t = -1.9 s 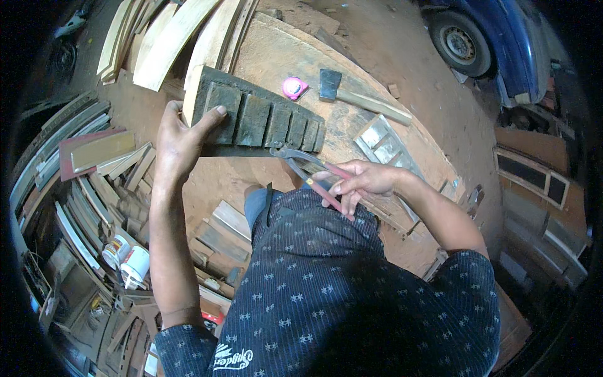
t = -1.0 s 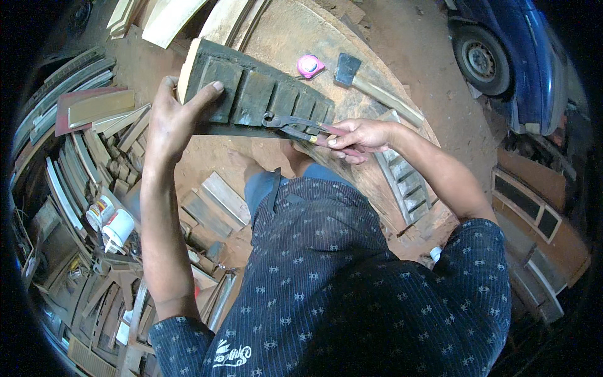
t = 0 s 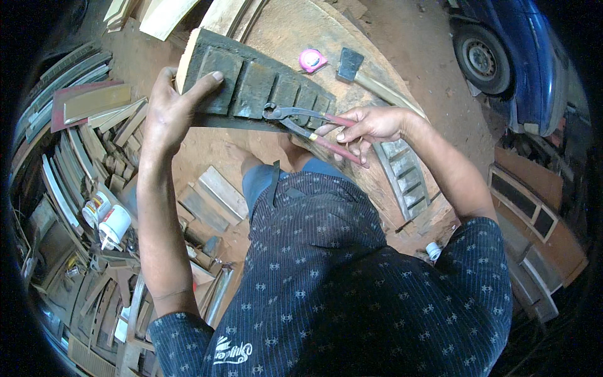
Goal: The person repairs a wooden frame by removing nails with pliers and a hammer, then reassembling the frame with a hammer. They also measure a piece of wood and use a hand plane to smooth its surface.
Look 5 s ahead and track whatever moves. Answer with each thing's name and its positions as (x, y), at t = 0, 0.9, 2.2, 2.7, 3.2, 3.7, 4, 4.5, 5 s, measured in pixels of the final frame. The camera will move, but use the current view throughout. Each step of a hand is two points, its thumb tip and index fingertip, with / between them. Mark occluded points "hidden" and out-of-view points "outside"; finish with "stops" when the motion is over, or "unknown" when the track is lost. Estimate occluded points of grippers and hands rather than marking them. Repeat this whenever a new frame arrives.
weathered grey-green grooved wooden panel: (259, 90) (253, 89) (260, 87) (259, 101) (230, 112) (225, 99) (224, 100) (214, 100) (216, 99)
red-handled pincers: (311, 125) (308, 130) (311, 128) (347, 124) stops
wooden-handled hatchet hammer: (373, 84) (373, 84) (373, 84) (373, 84) (377, 84) (327, 93) (256, 116) (259, 123) (269, 115)
left hand: (217, 74)/(196, 76) (215, 76)/(194, 83) (218, 77)/(194, 82) (198, 92)/(192, 96) (159, 141)/(159, 138) (195, 142)/(195, 144) (199, 143)/(196, 146) (195, 140)/(190, 144) (193, 137)/(186, 144)
right hand: (339, 140)/(320, 137) (326, 146)/(318, 151) (333, 143)/(318, 142) (350, 143)/(355, 131) (372, 91)/(373, 75) (321, 94)/(326, 96) (252, 122)/(267, 111) (257, 131)/(276, 121) (255, 116)/(266, 126)

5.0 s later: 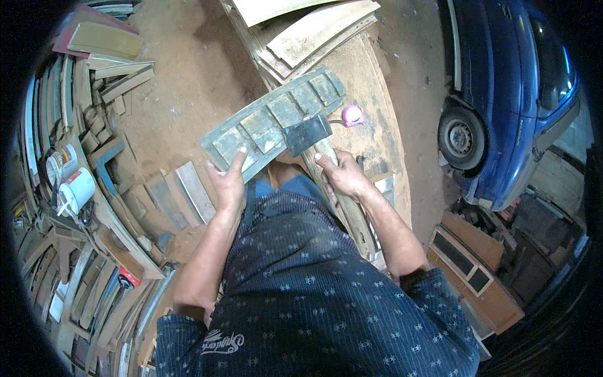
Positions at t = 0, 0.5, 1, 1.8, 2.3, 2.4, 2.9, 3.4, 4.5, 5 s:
weathered grey-green grooved wooden panel: (277, 119) (276, 116) (277, 114) (304, 93) (305, 92) (303, 92) (302, 101) (286, 113) (296, 100) (297, 95)
red-handled pincers: (360, 165) (360, 165) (360, 165) (360, 165) (360, 165) (360, 165) (360, 165) (355, 172) (347, 129) (347, 111)
wooden-handled hatchet hammer: (325, 158) (315, 159) (336, 128) (398, 97) (400, 88) (412, 90) (421, 131) (402, 142) stops
left hand: (242, 146)/(223, 147) (239, 145)/(219, 144) (238, 143)/(220, 141) (266, 106)/(241, 97) (269, 105)/(238, 96) (266, 105)/(236, 97) (254, 125)/(231, 111) (255, 146)/(223, 127) (270, 122)/(241, 93) (268, 113)/(239, 83)
right hand: (315, 155)/(316, 165) (304, 182)/(309, 155) (306, 170)/(310, 152) (335, 134)/(329, 130) (341, 118)/(333, 115) (350, 125)/(342, 122) (376, 151)/(387, 142) (345, 182)/(359, 173) (356, 142)/(334, 131) (350, 118)/(332, 115)

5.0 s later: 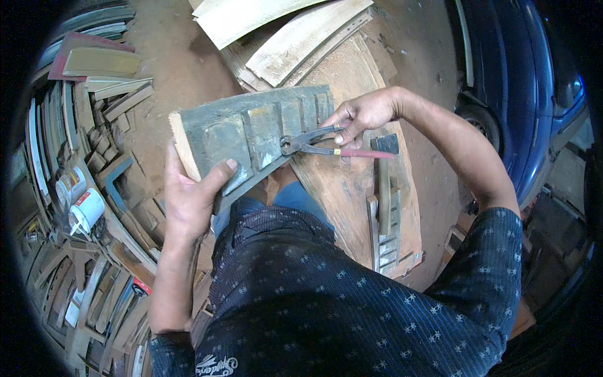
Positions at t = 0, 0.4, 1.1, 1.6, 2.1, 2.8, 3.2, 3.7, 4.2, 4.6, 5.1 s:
weathered grey-green grooved wooden panel: (264, 135) (264, 133) (270, 145) (279, 146) (273, 145) (268, 141) (262, 144) (280, 154) (296, 162) stops
red-handled pincers: (327, 142) (328, 135) (315, 180) (325, 182) (334, 184) (333, 165) (322, 176) (353, 182) (362, 215) (355, 229) (347, 220)
left hand: (231, 163)/(203, 129) (227, 157)/(199, 123) (237, 171)/(214, 134) (245, 166)/(223, 134) (243, 155)/(219, 134) (244, 154)/(222, 130) (235, 153)/(215, 133) (273, 175)/(241, 135) (285, 199)/(251, 157) (290, 211)/(253, 170) (288, 215)/(249, 174)
right hand: (337, 145)/(319, 140) (327, 141)/(340, 148) (311, 185)/(323, 200) (314, 185)/(326, 198) (330, 194)/(331, 200) (330, 166)/(336, 176) (314, 170)/(337, 190) (361, 194)/(362, 196) (358, 208)/(359, 214) (346, 207)/(353, 224) (346, 215)/(340, 218)

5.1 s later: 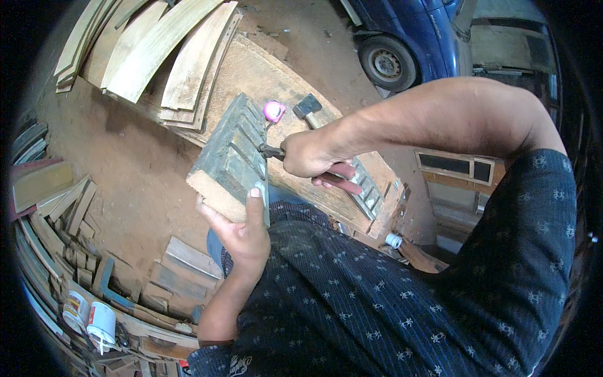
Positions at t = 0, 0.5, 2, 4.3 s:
weathered grey-green grooved wooden panel: (235, 151) (202, 161) (217, 268) (192, 338)
red-handled pincers: (300, 161) (266, 149) (252, 154) (117, 342)
left hand: (254, 192)/(206, 181) (185, 196)/(159, 191) (217, 355)/(200, 339) (207, 334)/(200, 340)
right hand: (300, 165)/(299, 174) (277, 158)/(260, 155) (247, 188)/(256, 154) (122, 348)/(116, 338)

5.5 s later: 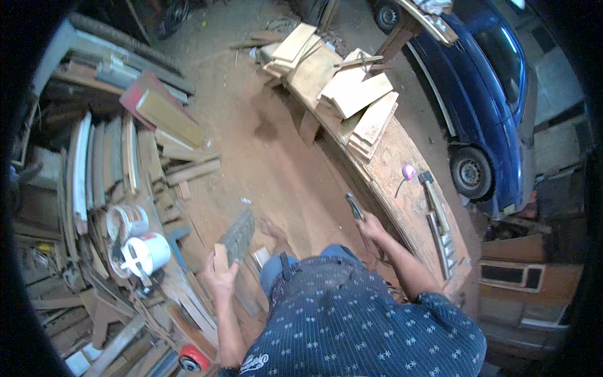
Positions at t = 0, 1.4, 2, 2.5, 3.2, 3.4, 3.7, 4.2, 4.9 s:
weathered grey-green grooved wooden panel: (236, 238) (448, 232) (471, 248) (462, 261) stops
red-handled pincers: (359, 215) (420, 247) (418, 247) (418, 247) (418, 247) (418, 247) (418, 247) (418, 247) (413, 247)
wooden-handled hatchet hammer: (433, 196) (433, 196) (433, 196) (433, 196) (414, 185) (401, 180) stops
grey grooved wooden panel with white patches: (443, 243) (443, 243) (443, 243) (443, 243) (443, 243) (443, 243) (435, 233) (421, 214) (418, 216)
left hand: (237, 262)/(216, 251) (457, 223)/(454, 183) (529, 227)/(540, 203) (535, 265)/(546, 247) (533, 269)/(540, 254) (531, 271)/(537, 256) (520, 280)/(524, 266) (398, 254)/(391, 249) (386, 241)/(379, 238)
right hand: (357, 221)/(359, 216) (424, 254)/(435, 245) (467, 266)/(470, 263) (451, 273)/(457, 267) (415, 214)/(415, 204) (403, 217)/(408, 207) (422, 247)/(440, 225) (414, 234)/(421, 215) (414, 262)/(415, 258)

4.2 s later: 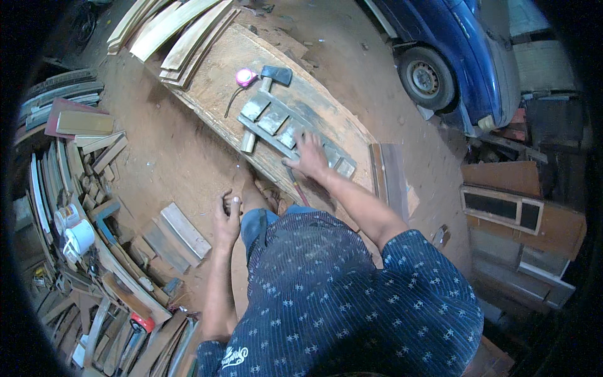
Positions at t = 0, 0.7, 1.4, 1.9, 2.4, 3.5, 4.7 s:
red-handled pincers: (297, 184) (292, 182) (281, 134) (281, 104) (267, 97) (289, 159) (297, 122)
grey grooved wooden panel with white patches: (295, 136) (297, 139) (295, 133) (305, 138) (305, 140) (282, 125) (292, 132)
left hand: (235, 199)/(232, 192) (236, 181)/(236, 177) (253, 115)/(245, 117) (270, 110)/(260, 116) (272, 110)/(260, 117) (264, 126)/(275, 133) (270, 113)/(255, 114)
right hand: (289, 164)/(298, 137) (297, 202)/(301, 195) (291, 150)/(296, 145) (291, 106)/(296, 94) (280, 95)/(282, 86) (301, 172)/(304, 164) (310, 119)/(317, 111)

